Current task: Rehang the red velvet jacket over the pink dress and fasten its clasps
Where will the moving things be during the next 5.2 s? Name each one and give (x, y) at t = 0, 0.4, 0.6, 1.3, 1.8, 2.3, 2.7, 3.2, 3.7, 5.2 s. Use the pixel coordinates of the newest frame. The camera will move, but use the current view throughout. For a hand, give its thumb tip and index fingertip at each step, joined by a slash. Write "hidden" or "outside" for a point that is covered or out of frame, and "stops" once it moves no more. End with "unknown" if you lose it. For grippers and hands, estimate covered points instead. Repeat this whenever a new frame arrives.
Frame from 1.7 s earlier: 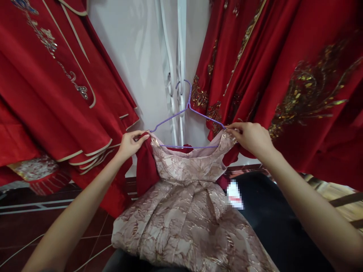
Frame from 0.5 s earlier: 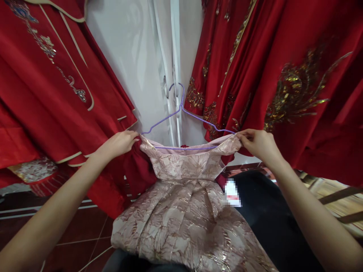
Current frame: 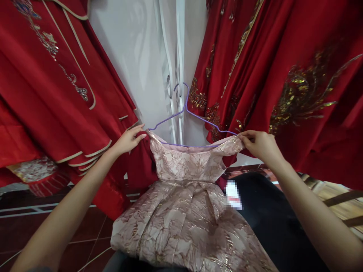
pink brocade dress: (186, 204) (186, 204) (187, 205) (186, 208) (186, 211) (191, 209) (191, 209) (190, 207) stops
red velvet jacket: (143, 166) (146, 168) (143, 168) (144, 170) (173, 165) (158, 165) (156, 165) (155, 164) (154, 164) (148, 167)
left hand: (146, 135)/(147, 134) (143, 138)/(143, 139) (143, 142)/(142, 142) (149, 147)/(149, 148) (146, 169)/(144, 172) (171, 132)/(172, 132) (168, 132)/(168, 132) (165, 134)/(165, 135) (165, 135)/(165, 137) (149, 138)/(148, 139)
right hand: (242, 138)/(238, 137) (242, 138)/(239, 138) (245, 140)/(241, 140) (237, 145)/(232, 143) (235, 148)/(231, 148) (241, 140)/(238, 140) (247, 138)/(244, 139) (243, 135)/(245, 134) (238, 129)/(238, 129) (212, 121)/(212, 123)

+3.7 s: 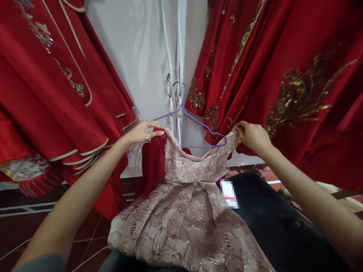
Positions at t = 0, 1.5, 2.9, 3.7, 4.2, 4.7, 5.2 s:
red velvet jacket: (153, 163) (147, 166) (139, 169) (148, 163) (138, 159) (172, 126) (180, 128)
purple wire hanger: (181, 115) (185, 115) (189, 114) (191, 114) (189, 112) (185, 113) (185, 113)
left hand: (165, 134)/(164, 136) (148, 136)/(146, 137) (141, 140)/(140, 140) (148, 132)/(145, 131) (142, 124)/(140, 125) (166, 93)/(167, 96) (151, 97)/(153, 99)
right hand: (237, 129)/(236, 129) (211, 120)/(211, 123) (214, 122)/(214, 123) (214, 122)/(214, 124) (213, 123)/(213, 126) (195, 135)/(195, 134) (200, 118)/(199, 120)

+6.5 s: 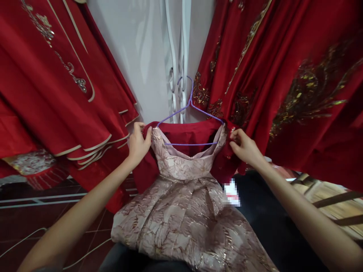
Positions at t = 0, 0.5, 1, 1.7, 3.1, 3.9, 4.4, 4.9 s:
red velvet jacket: (188, 136) (187, 144) (186, 145) (187, 146) (187, 146) (188, 148) stops
left hand: (150, 128)/(145, 125) (186, 146)/(185, 139) (188, 147)/(183, 144) (191, 148)/(190, 146) (193, 149)/(194, 148) (190, 160)/(191, 153) (174, 161)/(168, 159) (172, 159)/(168, 157)
right hand: (231, 143)/(231, 138) (192, 162)/(192, 157) (194, 151)/(195, 140) (194, 145)/(193, 142) (194, 147)/(195, 138) (205, 166)/(210, 161) (193, 179)/(193, 170) (187, 172)/(181, 167)

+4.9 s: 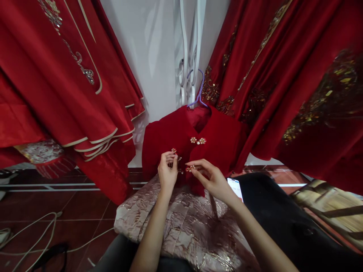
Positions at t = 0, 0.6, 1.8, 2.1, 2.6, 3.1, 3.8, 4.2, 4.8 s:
left hand: (177, 156)/(173, 154) (179, 156)/(176, 152) (177, 173)/(179, 170) (180, 172)/(182, 170) (187, 178)/(185, 169) (183, 177)/(182, 171) (185, 176)/(183, 172) (184, 176)/(183, 173) (180, 176)/(178, 171)
right hand: (192, 171)/(187, 165) (182, 155)/(179, 152) (188, 175)/(189, 173) (188, 175)/(188, 171) (196, 173)/(199, 173) (189, 180)/(194, 175) (188, 174)/(183, 167) (188, 174)/(183, 171) (192, 171)/(188, 170)

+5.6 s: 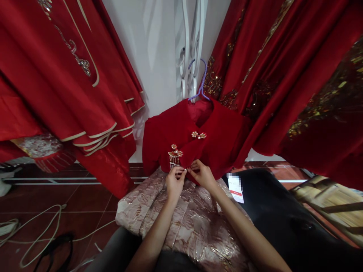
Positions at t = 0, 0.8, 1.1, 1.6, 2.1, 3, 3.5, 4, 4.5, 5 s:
pink brocade dress: (191, 212) (191, 212) (191, 212) (191, 212) (191, 212) (191, 212) (191, 212) (191, 212) (197, 202) (198, 201)
red velvet jacket: (193, 142) (192, 142) (193, 143) (193, 143) (197, 146) (194, 145) (194, 121) (190, 120) (152, 146) (150, 148)
left hand: (186, 170)/(184, 170) (176, 158)/(175, 153) (179, 154)/(178, 151) (179, 152)/(172, 150) (199, 139)/(199, 134) (184, 130)/(184, 114) (144, 106)/(149, 100) (151, 102)/(151, 101) (138, 122)/(137, 120) (135, 134)/(134, 135)
right hand: (189, 170)/(190, 166) (195, 179)/(197, 176) (200, 183)/(201, 180) (194, 184)/(196, 180) (198, 187)/(200, 184) (197, 145)/(197, 133) (221, 123)/(240, 111) (225, 130)/(237, 130) (234, 122)/(236, 122) (244, 126)/(239, 125)

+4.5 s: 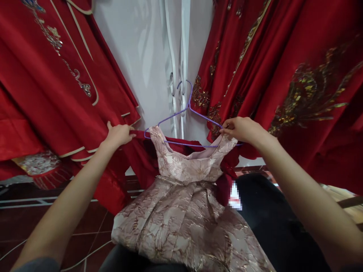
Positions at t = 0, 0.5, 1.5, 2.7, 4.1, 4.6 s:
pink brocade dress: (186, 204) (188, 203) (190, 201) (189, 212) (187, 209) (185, 203)
red velvet jacket: (149, 157) (147, 160) (152, 160) (161, 179) (166, 181) (139, 167)
left hand: (135, 135)/(133, 133) (132, 147)/(131, 148) (155, 129)/(154, 127) (185, 157)/(189, 161) (194, 159)/(198, 161) (140, 138)/(138, 137)
right hand: (221, 131)/(223, 131) (229, 135)/(226, 133) (232, 130)/(227, 130) (235, 143)/(234, 143) (212, 124)/(209, 123) (222, 121)/(221, 120)

